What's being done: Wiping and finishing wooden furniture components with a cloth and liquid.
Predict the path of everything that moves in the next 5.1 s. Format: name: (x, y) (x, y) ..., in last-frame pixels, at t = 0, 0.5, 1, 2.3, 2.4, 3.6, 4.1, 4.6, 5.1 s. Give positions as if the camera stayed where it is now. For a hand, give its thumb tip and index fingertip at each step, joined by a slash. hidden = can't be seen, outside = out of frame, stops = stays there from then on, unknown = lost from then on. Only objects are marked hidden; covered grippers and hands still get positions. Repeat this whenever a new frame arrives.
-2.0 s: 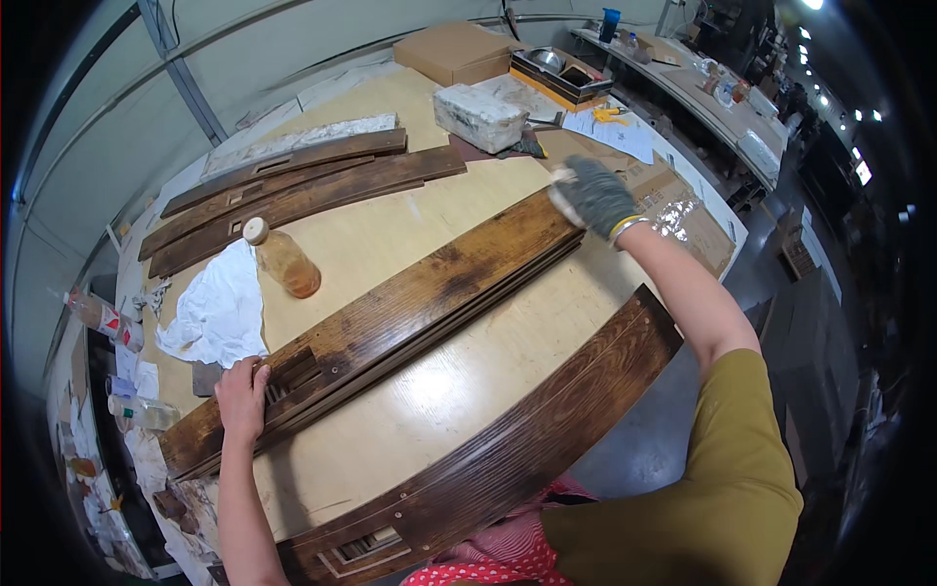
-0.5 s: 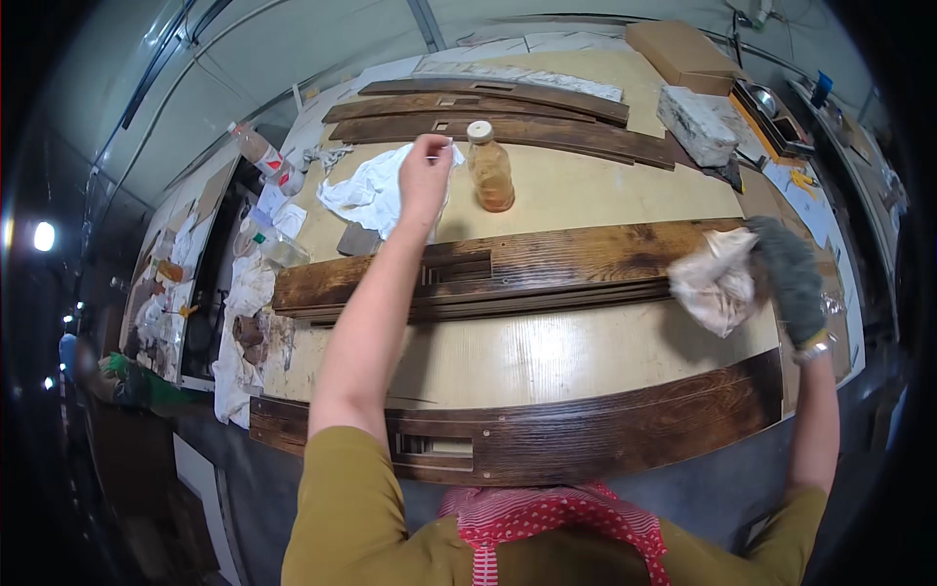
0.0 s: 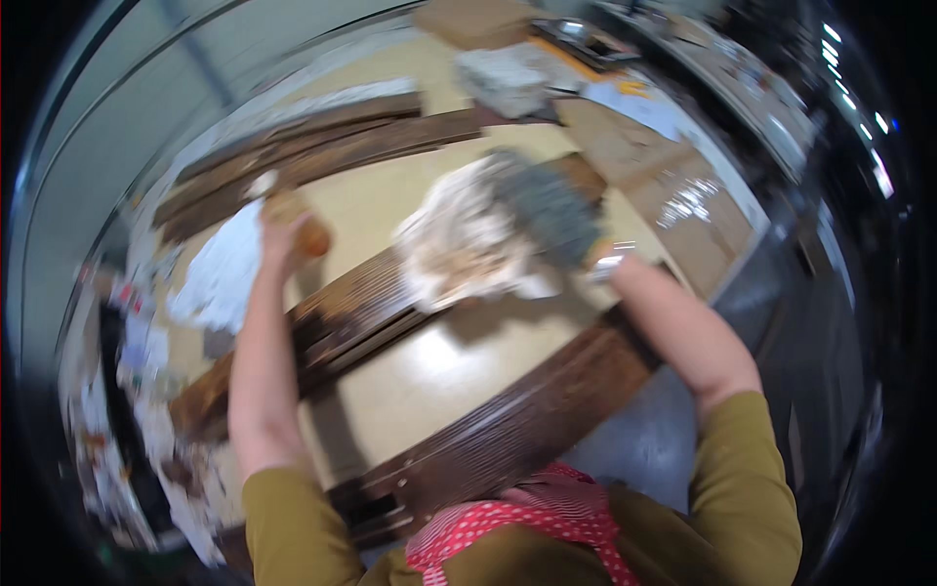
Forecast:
stained off-white wiping cloth: (466, 242) (500, 229) (542, 260) (609, 208) (661, 190) (544, 172) (431, 226) (327, 292) (194, 382)
white-capped bottle of amber liquid: (296, 220) (397, 229) (447, 270) (339, 173) (320, 193) (313, 204) stops
left hand: (311, 215)/(275, 203) (384, 261)/(368, 181) (460, 285)/(475, 207) (362, 190)/(327, 147) (337, 195)/(298, 170) (333, 285)/(328, 287) (346, 274)/(336, 262) (188, 395)/(183, 381) (178, 400)/(186, 388)
right hand: (508, 208)/(494, 173) (514, 203)/(514, 181) (576, 218)/(547, 189) (649, 171)/(604, 153) (694, 160)/(665, 140) (544, 189)/(527, 177) (435, 253)/(421, 239) (340, 313)/(326, 303) (197, 419)/(197, 410)

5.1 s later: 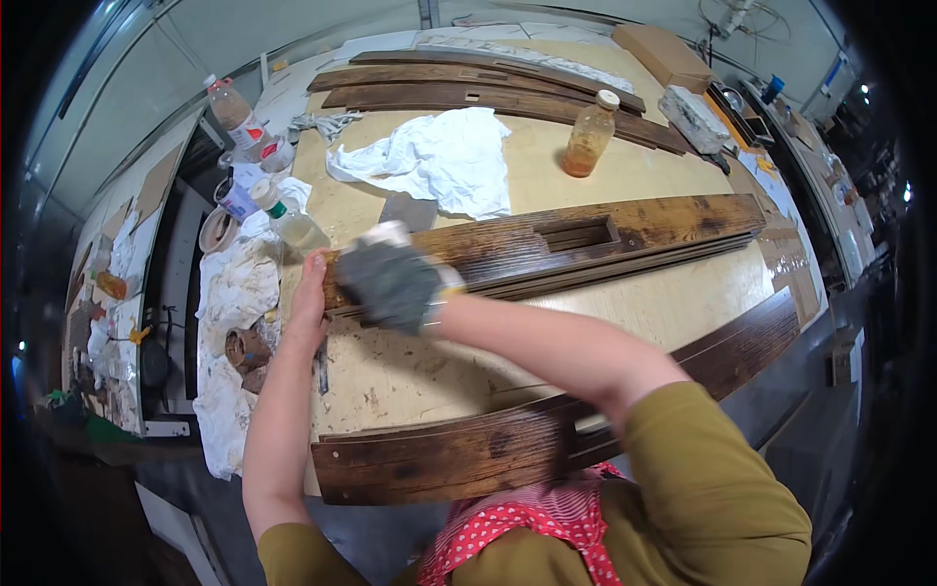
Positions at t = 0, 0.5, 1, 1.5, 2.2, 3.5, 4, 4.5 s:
stained off-white wiping cloth: (384, 236) (341, 244) (715, 241) (738, 217) (661, 234) (701, 218) (742, 233) (726, 211)
dark wooden plank with rectangular slot: (615, 230) (615, 230) (615, 230) (613, 191) (606, 235) stops
left hand: (321, 255)/(330, 249) (320, 253)/(338, 246) (477, 215)/(474, 200) (556, 185)/(555, 163) (543, 292)/(544, 223) (534, 290)/(543, 225) stops
right hand: (362, 282)/(363, 272) (329, 286)/(322, 277) (712, 197)/(716, 200) (742, 182)/(734, 182) (673, 252)/(652, 198) (695, 208)/(692, 203) (749, 194)/(743, 187) (714, 211)/(713, 190)

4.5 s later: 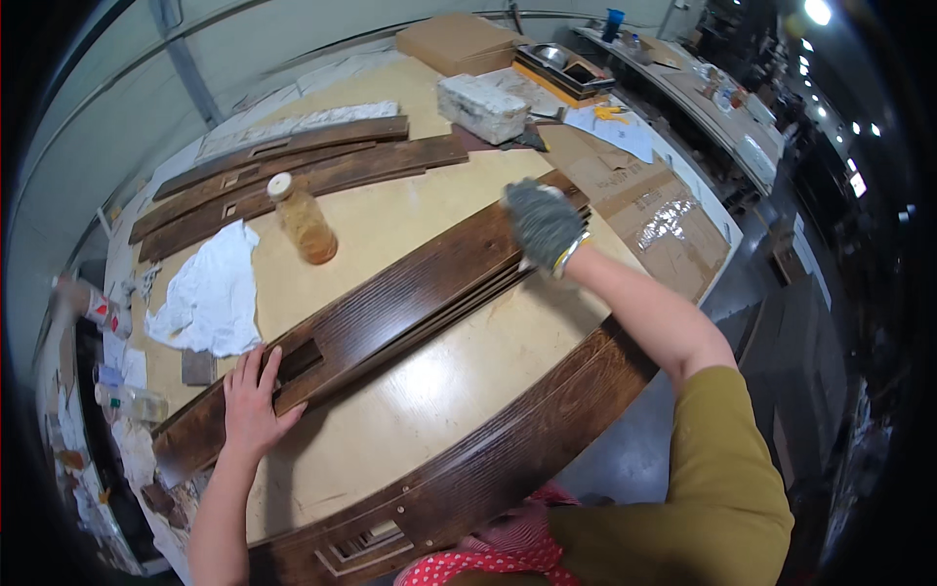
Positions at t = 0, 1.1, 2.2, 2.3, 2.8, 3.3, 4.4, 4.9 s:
stained off-white wiping cloth: (534, 212) (226, 385) (171, 423) (201, 385) (279, 333) (457, 280) (447, 263) (446, 263)
left hand: (297, 410)/(276, 350) (205, 463)/(169, 415) (198, 472)/(150, 417) (196, 478)/(150, 423) (191, 479)/(158, 427) (255, 360)/(255, 357) (267, 354)/(265, 347) (268, 350)/(266, 345)
right hand: (515, 220)/(508, 193) (220, 402)/(226, 397) (176, 453)/(178, 446) (207, 422)/(205, 416) (278, 356)/(268, 337) (440, 238)/(446, 227) stops

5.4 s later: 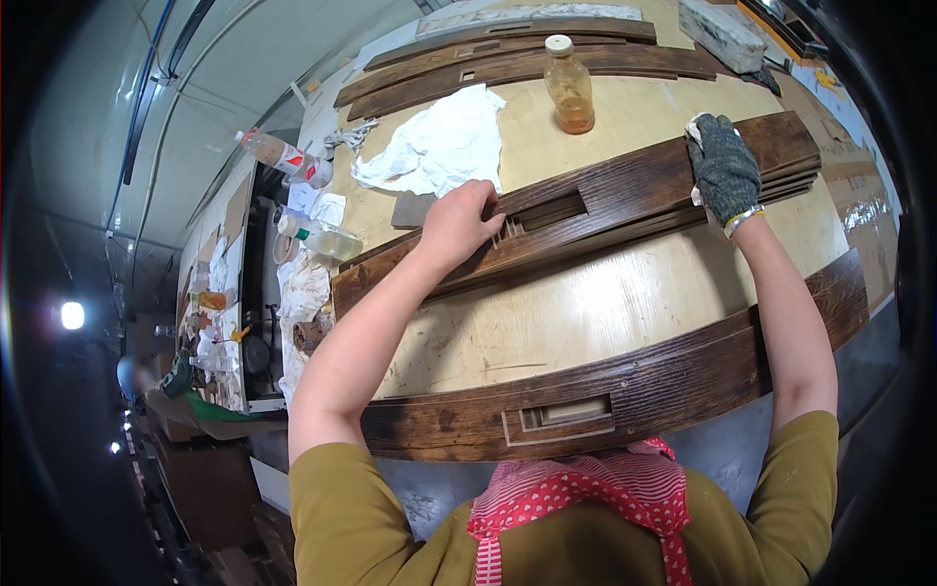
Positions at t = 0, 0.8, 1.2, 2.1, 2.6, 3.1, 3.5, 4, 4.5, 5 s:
stained off-white wiping cloth: (697, 161) (698, 164) (697, 163) (702, 168) (700, 170) (706, 172) (564, 176) (545, 211) (649, 158) (824, 203)
dark wooden plank with rectangular slot: (593, 199) (593, 199) (593, 199) (594, 197) (595, 197) (594, 194) (557, 211) (593, 202) stops
left hand: (499, 222)/(491, 205) (502, 206)/(491, 202) (501, 205)/(496, 197) (521, 254)/(507, 192) (500, 255)/(509, 193) (506, 239)/(489, 195) (516, 279)/(461, 207) (517, 268)/(465, 203) (497, 275)/(452, 210) (537, 263)/(532, 226)
right hand: (695, 137)/(699, 126) (695, 136)/(701, 124) (695, 135)/(701, 124) (698, 133)/(705, 124) (696, 131)/(702, 122) (700, 134)/(706, 117) (562, 165)/(541, 135) (491, 225)/(484, 210) (632, 186)/(632, 177) (825, 144)/(830, 143)

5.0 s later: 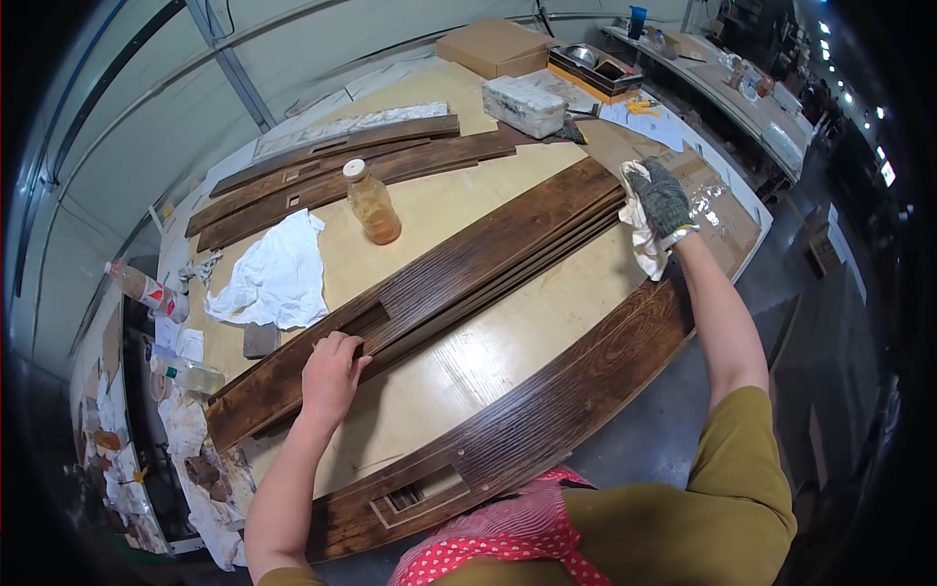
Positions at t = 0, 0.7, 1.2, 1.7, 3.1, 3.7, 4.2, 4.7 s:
stained off-white wiping cloth: (641, 223) (690, 244) (641, 242) (614, 217) (354, 348) (299, 387) (399, 323) (558, 274)
dark wooden plank with rectangular slot: (407, 300) (455, 364) (456, 401) stops
left hand: (370, 368)/(357, 337) (366, 413)/(360, 401) (393, 396)/(388, 373) (362, 345)/(338, 303) (213, 391)/(208, 376) (226, 395)/(229, 379) (222, 399)/(218, 381) (351, 317)/(341, 307)
right hand: (630, 171)/(639, 167) (706, 206)/(699, 197) (631, 195)/(630, 181) (595, 197)/(596, 172) (315, 306)/(323, 298) (270, 382)/(256, 364) (380, 305)/(366, 285) (530, 211)/(536, 204)

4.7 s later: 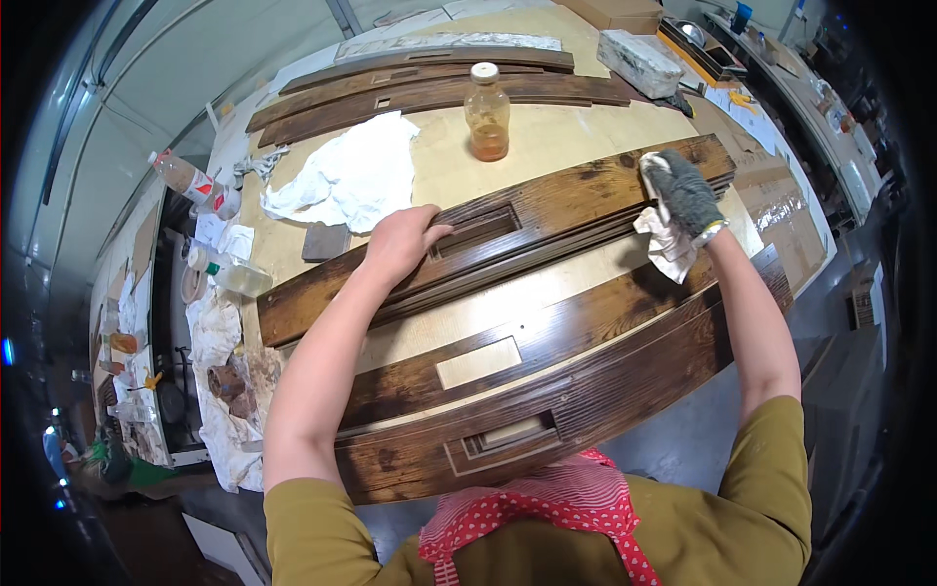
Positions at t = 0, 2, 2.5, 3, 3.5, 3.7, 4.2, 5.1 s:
stained off-white wiping cloth: (663, 234) (701, 203) (488, 252) (275, 295) (638, 227) (735, 261) (805, 309) (770, 297)
dark wooden plank with rectangular slot: (527, 214) (530, 215) (500, 228) (500, 228) (500, 228) (525, 213) (571, 214) (552, 336)
left hand: (447, 230)/(434, 217) (460, 280)/(444, 216) (310, 341)/(274, 274) (288, 351)/(264, 300) (420, 231)/(412, 202) (471, 221)/(459, 212) (451, 252)/(441, 236) (476, 395)/(488, 366)
right hand: (651, 165)/(655, 160) (689, 156)/(687, 141) (447, 206)/(447, 186) (273, 336)/(271, 326) (648, 192)/(638, 156) (752, 228)/(747, 196) (835, 286)/(835, 263) (797, 264)/(794, 246)

